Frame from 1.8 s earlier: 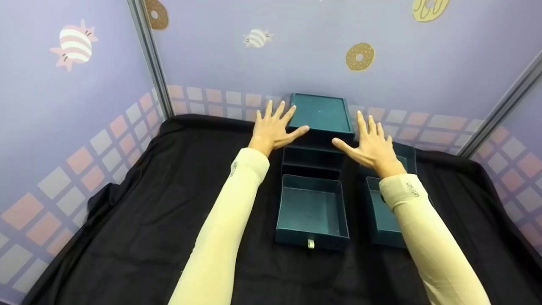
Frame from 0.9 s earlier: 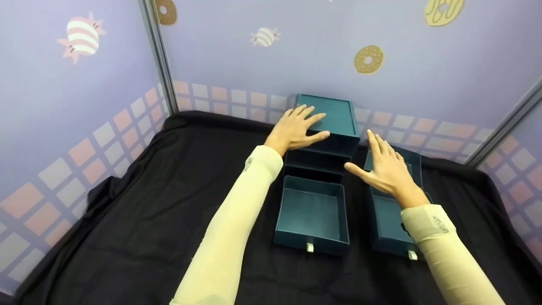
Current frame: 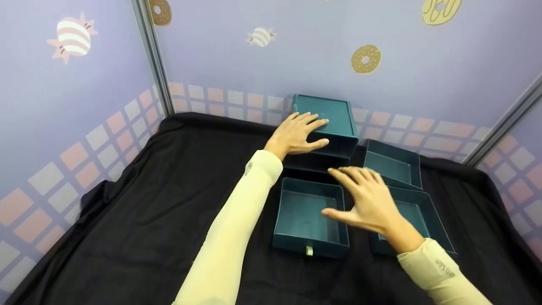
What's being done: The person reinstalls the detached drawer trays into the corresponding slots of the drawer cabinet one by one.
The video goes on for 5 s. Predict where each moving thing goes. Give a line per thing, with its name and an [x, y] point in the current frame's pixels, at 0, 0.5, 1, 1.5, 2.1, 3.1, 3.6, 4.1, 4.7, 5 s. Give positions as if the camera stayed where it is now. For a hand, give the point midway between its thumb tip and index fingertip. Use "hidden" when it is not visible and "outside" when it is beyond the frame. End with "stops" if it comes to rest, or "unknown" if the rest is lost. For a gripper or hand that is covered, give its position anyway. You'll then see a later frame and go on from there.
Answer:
teal drawer tray: [311, 218] [311, 218] [311, 218] [311, 218] [310, 216] [310, 210] [309, 207] [310, 205] [311, 200] [312, 197]
right hand: [322, 188] [302, 203] [298, 229] [304, 239] [306, 239] [306, 229] [306, 225] [306, 222] [308, 215] [308, 212]

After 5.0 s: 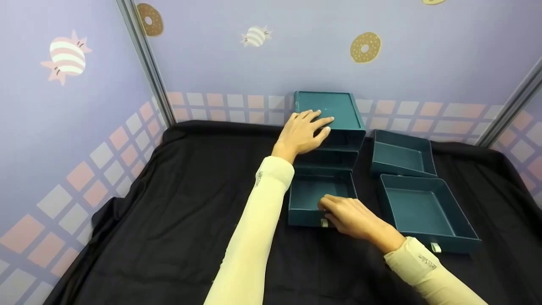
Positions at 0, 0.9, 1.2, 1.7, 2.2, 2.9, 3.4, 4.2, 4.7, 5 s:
teal drawer tray: [324, 195] [320, 188] [320, 186] [320, 184] [320, 182] [318, 178] stops
right hand: [321, 210] [319, 194] [321, 192] [321, 190] [320, 184] [317, 181] [316, 181] [313, 188] stops

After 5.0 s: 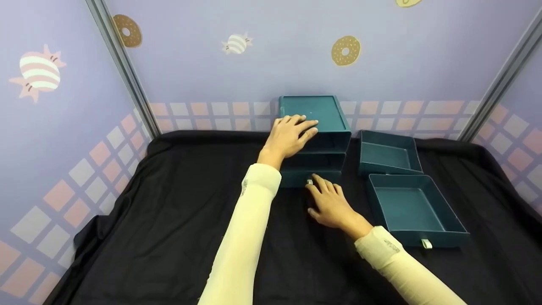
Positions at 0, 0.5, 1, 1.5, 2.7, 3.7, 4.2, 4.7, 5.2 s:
teal drawer tray: [415, 210] [415, 210] [415, 210] [415, 210] [415, 210] [416, 211] [413, 212] [407, 214] [392, 214]
right hand: [304, 194] [315, 211] [338, 212] [368, 221] [410, 234] [410, 230] [406, 233] [396, 238] [383, 237]

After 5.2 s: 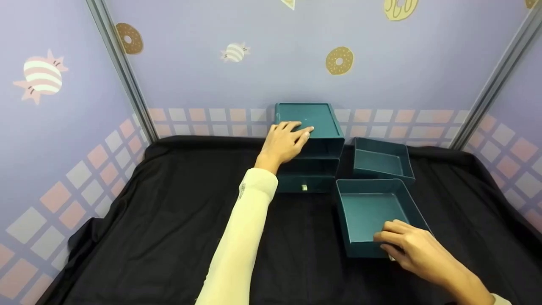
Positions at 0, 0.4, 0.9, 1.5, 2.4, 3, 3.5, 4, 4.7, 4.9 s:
teal drawer tray: [382, 218] [374, 211] [354, 207] [328, 204] [315, 196] [314, 190] [313, 187] [312, 185] stops
right hand: [374, 240] [365, 235] [342, 230] [316, 226] [304, 217] [302, 205] [300, 199] [300, 194] [303, 189] [305, 186]

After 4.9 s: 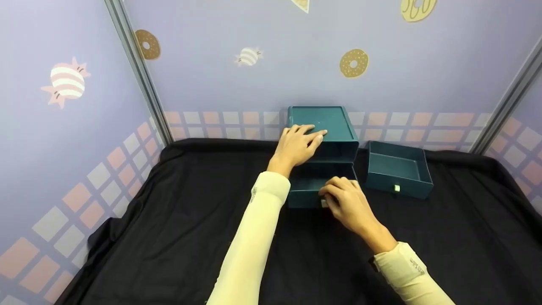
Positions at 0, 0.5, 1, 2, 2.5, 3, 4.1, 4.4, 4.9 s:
teal drawer tray: [323, 186] [321, 183] [320, 181] [318, 179] [318, 176] [319, 173] stops
right hand: [318, 190] [322, 185] [320, 186] [315, 187] [316, 185] [315, 182] [367, 172] [384, 174] [390, 173]

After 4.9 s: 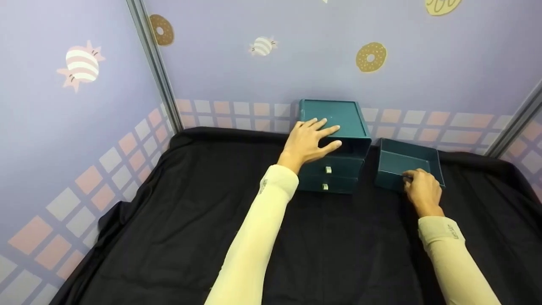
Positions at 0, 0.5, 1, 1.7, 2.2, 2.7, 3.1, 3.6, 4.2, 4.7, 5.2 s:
teal drawer tray: [409, 166] [410, 167] [410, 167] [419, 176] [420, 177] [424, 181] [430, 183] [420, 190] [415, 194] [396, 195] [360, 188]
right hand: [401, 172] [401, 173] [399, 173] [407, 181] [408, 186] [411, 192] [412, 197] [405, 207] [394, 214] [374, 215] [342, 206]

